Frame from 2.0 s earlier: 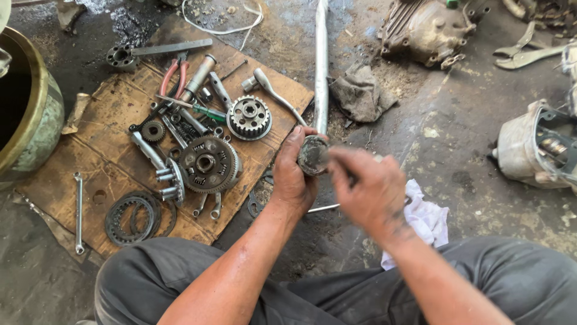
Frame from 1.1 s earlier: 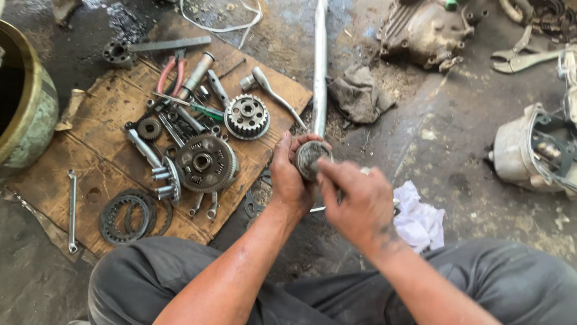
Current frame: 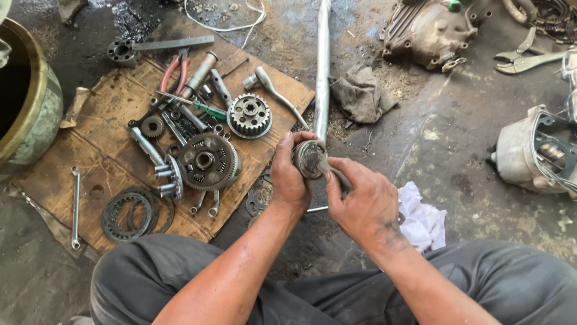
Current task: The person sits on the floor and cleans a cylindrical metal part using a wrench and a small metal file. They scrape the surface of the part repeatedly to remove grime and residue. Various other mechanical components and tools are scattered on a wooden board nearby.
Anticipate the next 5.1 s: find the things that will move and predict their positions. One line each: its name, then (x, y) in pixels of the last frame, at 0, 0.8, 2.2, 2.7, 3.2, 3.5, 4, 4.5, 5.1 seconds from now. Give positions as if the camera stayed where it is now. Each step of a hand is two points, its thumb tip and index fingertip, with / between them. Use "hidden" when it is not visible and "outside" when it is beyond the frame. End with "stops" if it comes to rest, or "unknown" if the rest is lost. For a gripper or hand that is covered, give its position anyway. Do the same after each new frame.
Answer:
flat metal file blade: (332, 172) (342, 170) (340, 168) (339, 170) (346, 159) (327, 161) (364, 147) (336, 156) (330, 163)
left hand: (285, 133)/(311, 136) (286, 131)/(313, 135) (285, 136)/(312, 135) (283, 137)/(309, 133) (291, 136)/(312, 131) (292, 136)/(312, 131) (299, 136)/(320, 136) (301, 134)/(320, 136) (290, 137)/(309, 137)
right hand: (333, 168)/(334, 155) (332, 169)/(336, 157) (334, 163)/(336, 151) (335, 167)/(336, 154) (335, 164)/(332, 149) (339, 166)/(336, 153) (357, 148)/(354, 135) (340, 168)/(334, 154) (337, 173)/(336, 154)

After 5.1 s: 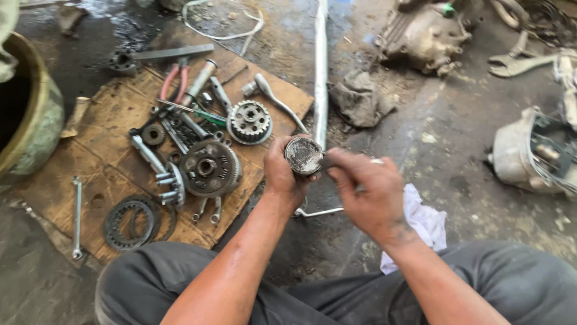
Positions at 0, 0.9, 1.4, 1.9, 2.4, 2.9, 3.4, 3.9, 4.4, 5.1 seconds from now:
grimy cylindrical metal piston: (303, 155) (312, 163) (311, 162) (313, 160) (311, 158) (304, 155) (302, 152) (302, 148) (282, 138) (288, 139)
flat metal file blade: (326, 162) (340, 152) (347, 146) (321, 156) (348, 142) (324, 155) (344, 161) (358, 146) (324, 219) hidden
large offset ring wrench: (330, 211) (330, 211) (330, 211) (330, 211) (330, 211) (330, 211) (330, 211) (330, 211) (330, 211) (321, 180)
left hand: (286, 137)/(305, 137) (297, 140)/(314, 141) (294, 140)/(319, 143) (299, 139)/(318, 139) (296, 139)/(317, 139) (287, 134)/(309, 133) (286, 133)/(307, 132) (284, 132)/(301, 123) (260, 123)/(281, 113) (266, 125)/(288, 115)
right hand: (334, 172)/(332, 153) (340, 162)/(334, 149) (341, 151)/(337, 140) (332, 166)/(328, 147) (341, 153)/(338, 136) (326, 161)/(328, 146) (331, 154)/(335, 145) (357, 161)/(358, 140) (332, 205)/(331, 194) (360, 187)/(364, 181)

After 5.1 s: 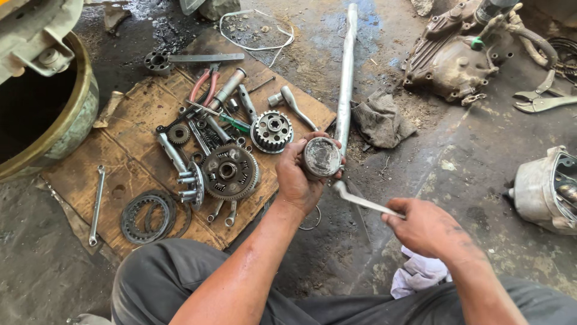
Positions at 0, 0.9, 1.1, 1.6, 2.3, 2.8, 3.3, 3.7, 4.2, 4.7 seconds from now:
large offset ring wrench: (374, 206) (387, 174) (372, 187) (372, 189) (374, 181) hidden hidden (369, 185) (389, 173) (397, 167)
left hand: (301, 141)/(324, 133) (305, 143)/(329, 143) (305, 142)/(331, 143) (302, 142)/(328, 142) (301, 142)/(326, 139) stops
right hand: (388, 211)/(391, 206) (392, 203)/(383, 191) (378, 204)/(374, 193) (381, 207)/(375, 194) (367, 206)/(367, 192) (398, 205)/(397, 187) (388, 200)/(387, 180) (376, 202)/(371, 186) (380, 194)/(379, 179) (381, 194)/(381, 176)

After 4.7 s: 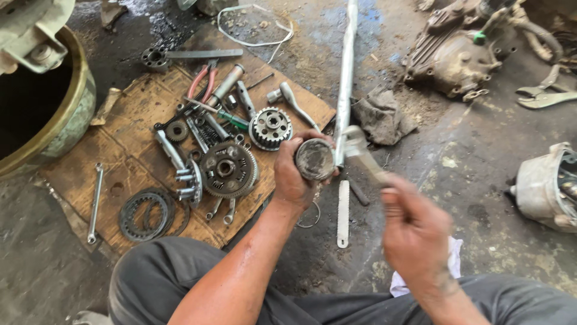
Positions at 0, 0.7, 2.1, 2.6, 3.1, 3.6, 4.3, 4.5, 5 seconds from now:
large offset ring wrench: (372, 167) (354, 177) (357, 177) (372, 166) (339, 180) (341, 178) (364, 169) (377, 155) (366, 157)
right hand: (376, 193)/(376, 175) (376, 196)/(375, 183) (375, 198)/(372, 185) (375, 195)/(375, 164) (361, 199)/(356, 174) (365, 203)/(361, 173) (379, 191)/(382, 164) (385, 193)/(389, 162) (372, 192)/(369, 163)

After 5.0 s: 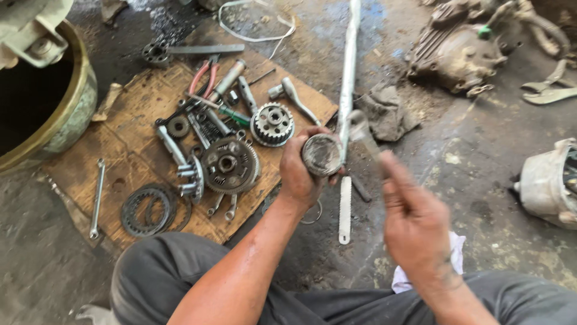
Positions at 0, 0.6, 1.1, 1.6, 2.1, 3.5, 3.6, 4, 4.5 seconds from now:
grimy cylindrical metal piston: (322, 154) (324, 148) (338, 138) (334, 157) (334, 159) (334, 160) (332, 160) (335, 159) (336, 163)
left hand: (301, 135)/(324, 133) (303, 128)/(326, 124) (320, 126)/(345, 124) (314, 124)/(343, 135) (317, 129)/(342, 138) (319, 131)/(342, 141) (319, 132)/(342, 142) (320, 131)/(346, 140) (322, 132)/(349, 143)
right hand: (379, 186)/(377, 157) (385, 195)/(381, 179) (403, 186)/(398, 163) (392, 189)/(389, 161) (390, 190)/(392, 157) (391, 184)/(391, 159) (380, 187)/(376, 163) (387, 188)/(385, 159) (398, 186)/(399, 155)

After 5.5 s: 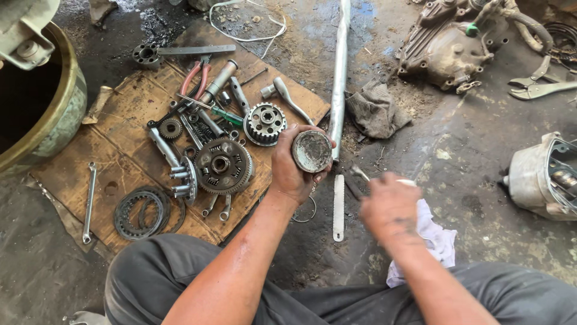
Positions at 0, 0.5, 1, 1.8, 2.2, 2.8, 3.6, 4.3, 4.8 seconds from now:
grimy cylindrical metal piston: (312, 152) (313, 154) (318, 148) (333, 163) (329, 160) (330, 164) (335, 170) (331, 161) (337, 166)
flat metal file blade: (339, 208) (337, 191) (378, 173) (361, 159) (354, 166) (363, 167) (370, 162) (379, 160) (368, 163)
large offset ring wrench: (375, 181) (364, 187) stops
left hand: (292, 125)/(319, 132) (290, 125)/(322, 131) (299, 123)/(323, 124) (318, 134)/(343, 148) (310, 135)/(337, 148) (314, 137)/(346, 152) (320, 140)/(343, 153) (315, 131)/(339, 145) (323, 141)/(343, 152)
right hand: (365, 198)/(370, 186) (342, 208)/(355, 182) (401, 197)/(384, 175) (363, 163)/(366, 164) (350, 173)/(358, 179) (355, 170)/(358, 176) (359, 170)/(363, 179) (373, 165)/(377, 161) (361, 172)/(365, 175)

